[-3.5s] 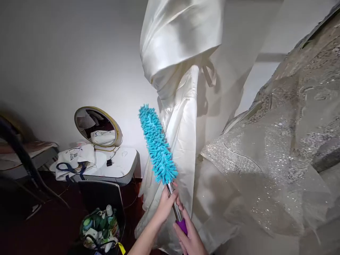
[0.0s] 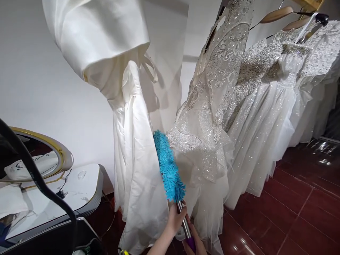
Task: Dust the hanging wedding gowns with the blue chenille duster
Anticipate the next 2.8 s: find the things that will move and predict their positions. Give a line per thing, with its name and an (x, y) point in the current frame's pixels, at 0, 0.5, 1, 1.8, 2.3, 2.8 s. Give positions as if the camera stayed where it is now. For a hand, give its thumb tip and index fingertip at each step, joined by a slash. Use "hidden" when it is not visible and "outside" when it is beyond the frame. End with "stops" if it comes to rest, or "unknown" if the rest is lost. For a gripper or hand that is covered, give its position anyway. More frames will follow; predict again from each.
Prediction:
blue chenille duster with purple handle: (172, 181) (163, 174) (177, 163) (186, 166) (178, 173) (170, 161)
left hand: (189, 204)/(184, 203) (179, 201)/(177, 199) (198, 184)/(196, 183) (214, 189)/(212, 190) (199, 187)/(196, 191) (194, 183)/(191, 186)
right hand: (185, 238)/(184, 221) (176, 231)/(177, 215) unknown

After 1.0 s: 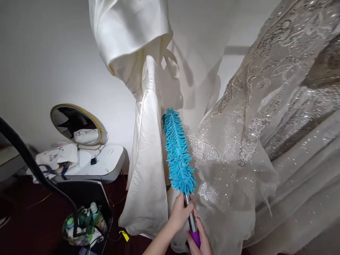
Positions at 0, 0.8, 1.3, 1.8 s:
blue chenille duster with purple handle: (181, 168) (191, 175) (178, 179) (172, 164)
left hand: (196, 200)/(194, 197) (215, 216)/(212, 216) (196, 204)/(192, 207) (188, 197)/(184, 198)

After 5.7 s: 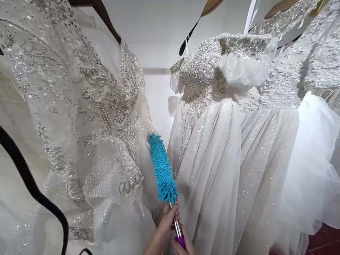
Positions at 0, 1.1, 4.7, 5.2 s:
blue chenille duster with purple handle: (165, 181) (165, 164) (262, 116) (260, 127)
left hand: (180, 201)/(177, 204) (183, 179)/(179, 183) (292, 137)/(292, 147) (282, 140)/(284, 149)

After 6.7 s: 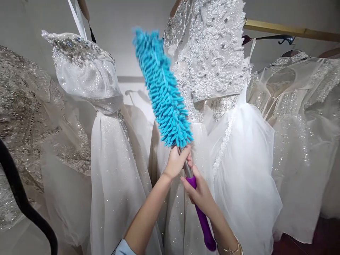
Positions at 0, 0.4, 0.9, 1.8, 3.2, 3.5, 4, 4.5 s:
blue chenille duster with purple handle: (172, 115) (192, 112) (217, 110) (280, 121) (287, 126) outside (324, 111) (321, 111)
left hand: (193, 145)/(190, 157) (208, 147)/(204, 158) (255, 168)/(245, 185) (306, 156)/(298, 166) (313, 139)/(308, 144) outside outside outside
right hand: (182, 176)/(181, 166) (194, 179)/(197, 163) (219, 191)/(220, 175) (273, 177)/(269, 169) (301, 157)/(297, 152) outside/(336, 137) outside outside

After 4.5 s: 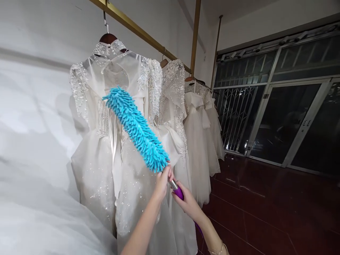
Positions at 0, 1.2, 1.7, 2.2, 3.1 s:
blue chenille duster with purple handle: (147, 145) (189, 127) (202, 133) (198, 136) (206, 119)
left hand: (173, 164)/(169, 173) (201, 145)/(199, 151) (216, 149)/(214, 152) (209, 144)/(208, 147) (214, 127)/(212, 129)
right hand: (173, 191)/(172, 189) (193, 164)/(192, 161) unknown

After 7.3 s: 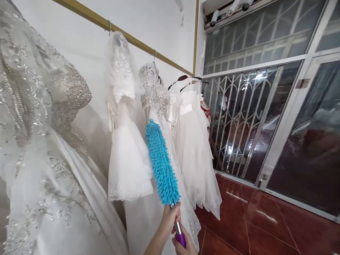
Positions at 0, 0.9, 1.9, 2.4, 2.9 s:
blue chenille duster with purple handle: (165, 178) (172, 137) (178, 133) (186, 129) (196, 126)
left hand: (181, 198)/(177, 211) (180, 151)/(178, 155) (187, 138)/(186, 142) (195, 134)/(194, 137) (205, 131)/(204, 134)
right hand: (173, 233)/(172, 221) (174, 167)/(174, 165) (184, 153)/(182, 151) (193, 147)/(191, 146) (204, 142)/(203, 141)

